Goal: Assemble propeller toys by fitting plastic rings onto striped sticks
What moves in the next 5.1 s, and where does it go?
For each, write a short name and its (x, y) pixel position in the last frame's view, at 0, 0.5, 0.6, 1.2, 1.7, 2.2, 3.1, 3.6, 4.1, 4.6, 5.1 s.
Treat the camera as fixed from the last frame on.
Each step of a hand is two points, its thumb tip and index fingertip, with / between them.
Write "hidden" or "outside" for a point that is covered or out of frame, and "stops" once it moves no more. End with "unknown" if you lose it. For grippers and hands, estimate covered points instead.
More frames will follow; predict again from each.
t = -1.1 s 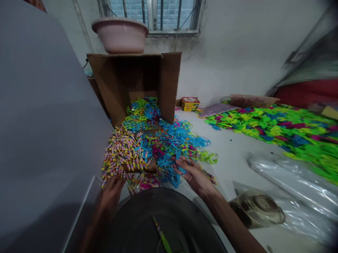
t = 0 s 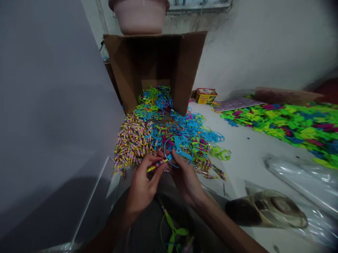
blue propeller ring: (178, 153) (180, 156) (181, 156) (181, 156) (178, 154) (151, 212) stops
striped stick: (157, 165) (160, 169) (162, 169) (161, 168) (159, 164) (178, 221) stops
blue propeller ring: hidden hidden hidden hidden hidden hidden (173, 136) (172, 131) (157, 147) (178, 135) (181, 131)
striped stick: hidden hidden hidden hidden hidden hidden (155, 145) (155, 136) (146, 130) (167, 141) (166, 142)
left hand: (164, 165)/(162, 162) (164, 169)/(164, 167) (164, 169)/(165, 166) (164, 163)/(160, 169) (164, 159)/(159, 165) (145, 148)/(147, 155) (154, 138)/(155, 140) (160, 136)/(158, 137) (152, 129)/(152, 132) (169, 140)/(166, 138) (170, 141)/(168, 141)
right hand: (173, 150)/(165, 152) (171, 157)/(165, 160) (171, 157)/(166, 162) (171, 159)/(166, 166) (167, 156)/(164, 163) (178, 154)/(170, 153) (174, 133)/(174, 137) (178, 126)/(177, 130) (155, 149)/(156, 151) (176, 131)/(173, 131) (177, 131)/(172, 133)

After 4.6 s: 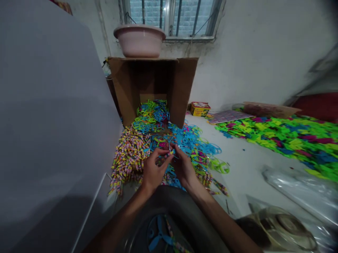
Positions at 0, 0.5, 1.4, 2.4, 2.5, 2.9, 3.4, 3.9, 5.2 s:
blue propeller ring: (178, 150) (181, 147) (180, 148) (159, 230) (156, 242) stops
striped stick: (167, 155) (166, 156) (164, 157) (163, 193) (163, 198) (162, 218) stops
left hand: (170, 154)/(167, 153) (171, 156)/(168, 155) (168, 156)/(166, 156) (151, 161)/(147, 160) (151, 161)/(147, 161) (151, 153)/(151, 153) (164, 151)/(163, 150) (161, 152)/(159, 151) (159, 152)/(158, 155)
right hand: (176, 145)/(173, 145) (178, 145)/(172, 147) (170, 149)/(168, 153) unknown

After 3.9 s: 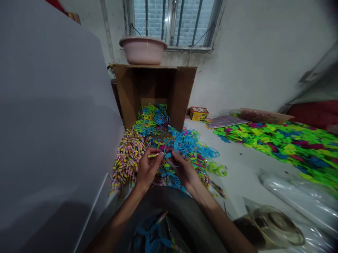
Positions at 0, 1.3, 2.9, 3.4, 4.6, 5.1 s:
blue propeller ring: (174, 154) (175, 154) (166, 218) stops
striped stick: (155, 155) (153, 156) (150, 224) stops
striped stick: hidden hidden hidden (147, 154) (156, 155) (157, 159)
left hand: (162, 153)/(160, 153) (160, 153)/(159, 156) (152, 165)/(149, 165) (150, 157)/(151, 155) (165, 158)/(163, 163) (166, 165)/(162, 161)

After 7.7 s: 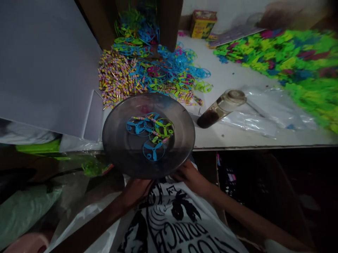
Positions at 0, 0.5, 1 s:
left hand: (152, 179)/(160, 172) (152, 194)/(154, 191) (168, 195)/(168, 188)
right hand: (171, 174)/(168, 169) (188, 201)/(200, 214) (181, 195)/(179, 188)

